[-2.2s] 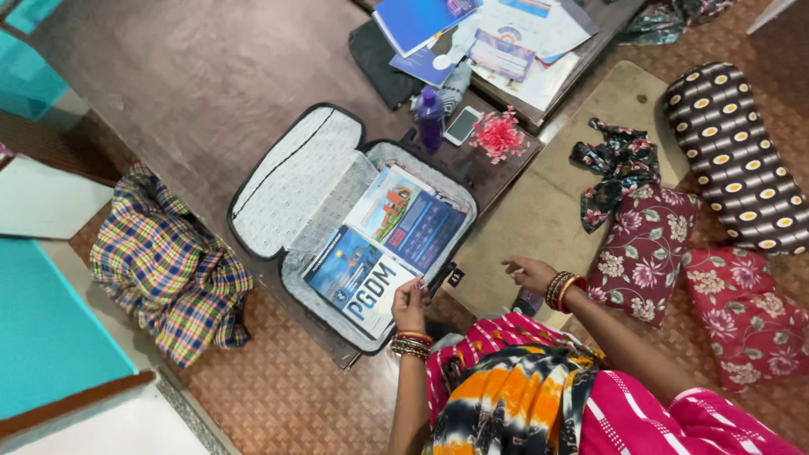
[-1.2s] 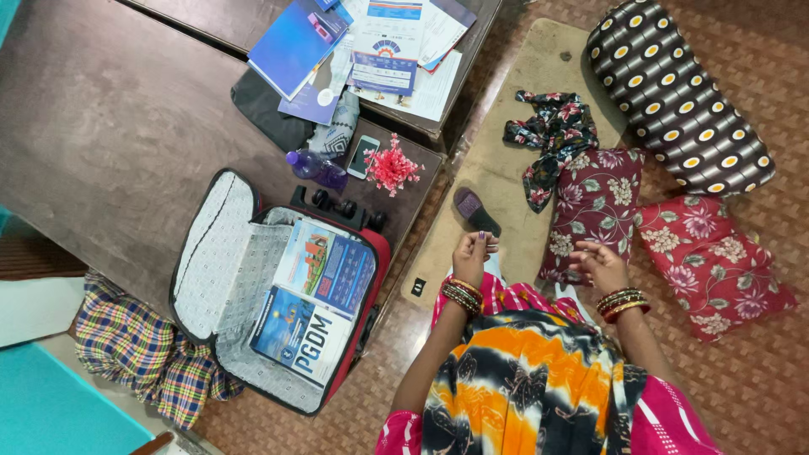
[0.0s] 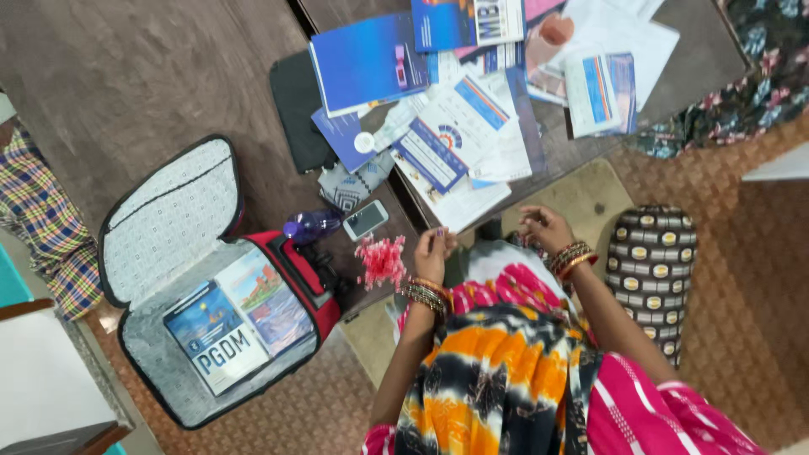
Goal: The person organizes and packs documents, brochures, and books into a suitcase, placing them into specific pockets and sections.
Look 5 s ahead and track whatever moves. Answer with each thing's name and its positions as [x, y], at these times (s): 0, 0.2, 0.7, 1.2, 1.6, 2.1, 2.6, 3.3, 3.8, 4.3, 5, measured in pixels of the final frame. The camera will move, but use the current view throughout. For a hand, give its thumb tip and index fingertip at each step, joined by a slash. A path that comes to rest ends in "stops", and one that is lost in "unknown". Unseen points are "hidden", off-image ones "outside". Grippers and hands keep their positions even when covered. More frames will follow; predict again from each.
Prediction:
blue and white brochure with gear diagram: [455, 130] [455, 130] [455, 130] [443, 113] [439, 109] [439, 115] [444, 149] [514, 140] [493, 145] [426, 246] outside
left hand: [440, 233]/[446, 232] [469, 212]/[471, 208] [461, 176]/[456, 174] [450, 179]/[448, 178] [451, 180]/[447, 179] [453, 177]/[450, 177] [440, 188]/[441, 190] [487, 189]/[490, 161] [485, 203]/[474, 193] [426, 277]/[416, 265] outside
right hand: [528, 220]/[522, 212] [531, 192]/[525, 181] [499, 137]/[498, 121] [493, 131]/[510, 112] [489, 127]/[501, 102] [485, 140]/[485, 141] [498, 185]/[496, 188] [513, 157]/[501, 134] [527, 133]/[523, 128] [485, 204]/[470, 185] [300, 433]/[284, 424]

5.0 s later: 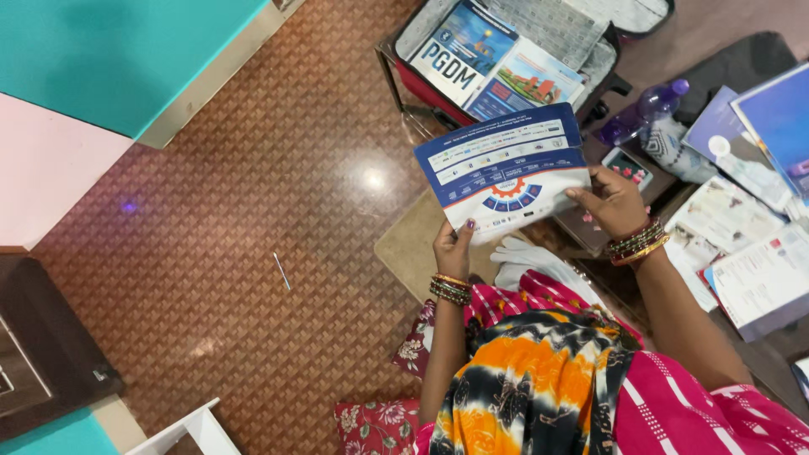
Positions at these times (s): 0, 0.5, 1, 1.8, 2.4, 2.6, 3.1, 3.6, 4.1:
blue and white brochure with gear diagram: [506, 181] [445, 115] [454, 59] [487, 43] [503, 56] [498, 83] [504, 81] [509, 98] [510, 99]
left hand: [470, 222]/[467, 210] [410, 154]/[409, 147] [441, 80]/[417, 38] [463, 28]/[469, 24] [474, 38]/[477, 36] [458, 94]/[454, 91] [463, 85]/[463, 70] [462, 110]/[467, 97] [465, 124]/[468, 118]
right hand: [569, 194]/[568, 175] [512, 139]/[511, 127] [498, 69]/[486, 66] [510, 81]/[547, 66] [521, 91]/[527, 85] [506, 110]/[511, 108] [514, 114]/[519, 114] [508, 134]/[524, 131] [496, 137]/[506, 128]

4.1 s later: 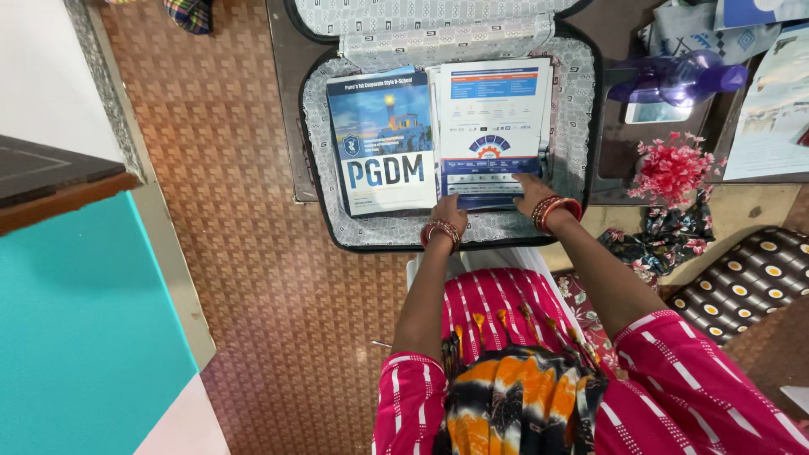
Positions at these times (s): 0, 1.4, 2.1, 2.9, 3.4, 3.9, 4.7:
blue and white brochure with gear diagram: [490, 136] [462, 180] stops
left hand: [464, 209]/[456, 193] [659, 449]/[667, 433] outside outside outside outside outside
right hand: [516, 200]/[515, 174] outside/[731, 444] outside outside outside outside outside

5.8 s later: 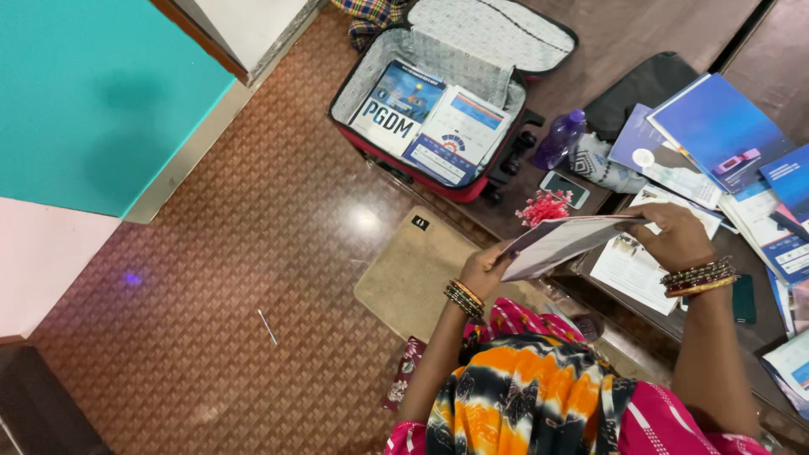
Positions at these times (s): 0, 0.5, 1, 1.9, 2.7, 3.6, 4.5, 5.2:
white brochure with navy edge and red logo: [566, 243] [449, 224] [365, 183] [432, 108] [412, 117] [413, 114] [401, 106] [401, 106]
left hand: [515, 259]/[518, 243] [394, 240]/[400, 233] [305, 179]/[313, 176] [374, 107]/[374, 101] [373, 106]/[365, 96] [374, 114]/[375, 110] [399, 148]/[408, 143] [443, 281]/[454, 280]
right hand: [628, 228]/[622, 213] [492, 184]/[492, 153] [384, 122]/[383, 108] [429, 98]/[436, 97] [409, 118]/[420, 112] [402, 126]/[416, 121] [415, 175]/[425, 164] [448, 324]/[459, 321]

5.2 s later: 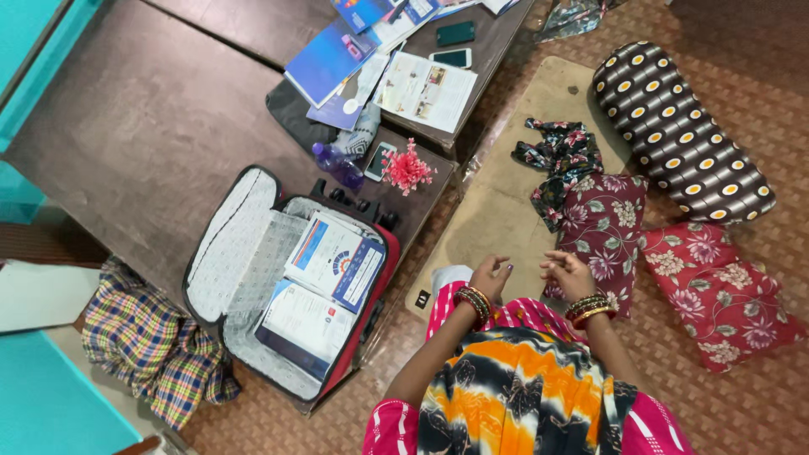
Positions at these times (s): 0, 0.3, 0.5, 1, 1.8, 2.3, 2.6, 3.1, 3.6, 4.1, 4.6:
white brochure with photos: [425, 91] [425, 91] [425, 91] [425, 91] [425, 91] [429, 96] [426, 95] [427, 85] [449, 55] [432, 21] [406, 49]
left hand: [509, 267]/[505, 257] [527, 232]/[523, 226] [534, 192]/[530, 187] [512, 109]/[508, 109] [476, 74]/[467, 76] [458, 97]/[447, 100] [454, 100]/[444, 105] [452, 88]/[439, 90] [448, 65]/[440, 60] [423, 64]/[415, 64] [410, 121]/[401, 121]
right hand: [552, 262]/[546, 252] [562, 230]/[558, 222] [569, 191]/[563, 184] [572, 109]/[566, 107] [486, 87]/[479, 88] [454, 93]/[447, 88] [442, 90]/[439, 83] [442, 85]/[440, 85] [460, 64]/[456, 69] [455, 10]/outside [433, 32]/[425, 28]

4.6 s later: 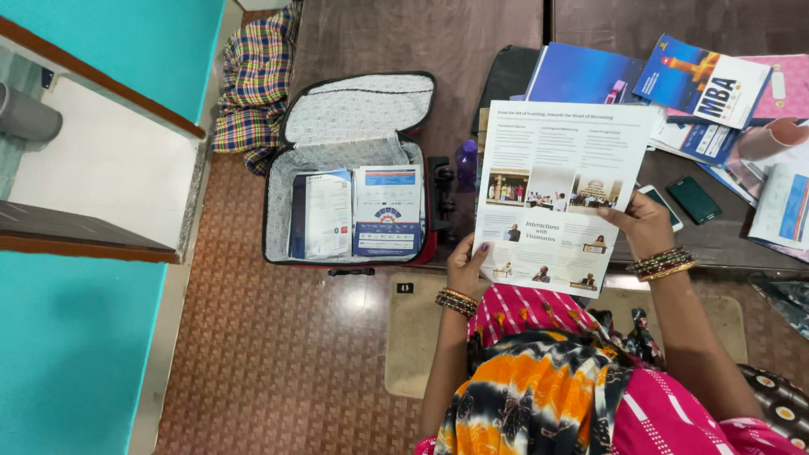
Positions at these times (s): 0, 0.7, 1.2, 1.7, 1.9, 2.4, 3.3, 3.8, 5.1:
white brochure with photos: [556, 196] [514, 224] [492, 229] [413, 251] [363, 270] [301, 273] [285, 207] [316, 211] [389, 209]
left hand: [485, 242]/[485, 229] [439, 258]/[430, 235] [447, 293]/[446, 279] [382, 315]/[381, 302] [332, 330]/[334, 318] [276, 331]/[282, 321] [257, 250]/[248, 233] [294, 227]/[292, 214] [364, 241]/[358, 232]
right hand: [602, 210]/[602, 196] [573, 220]/[571, 210] [547, 212]/[545, 207] [467, 233]/[466, 228] [417, 252]/[417, 247] [348, 262]/[349, 256] [326, 210]/[329, 202] [340, 216]/[345, 210] [408, 220]/[414, 220]

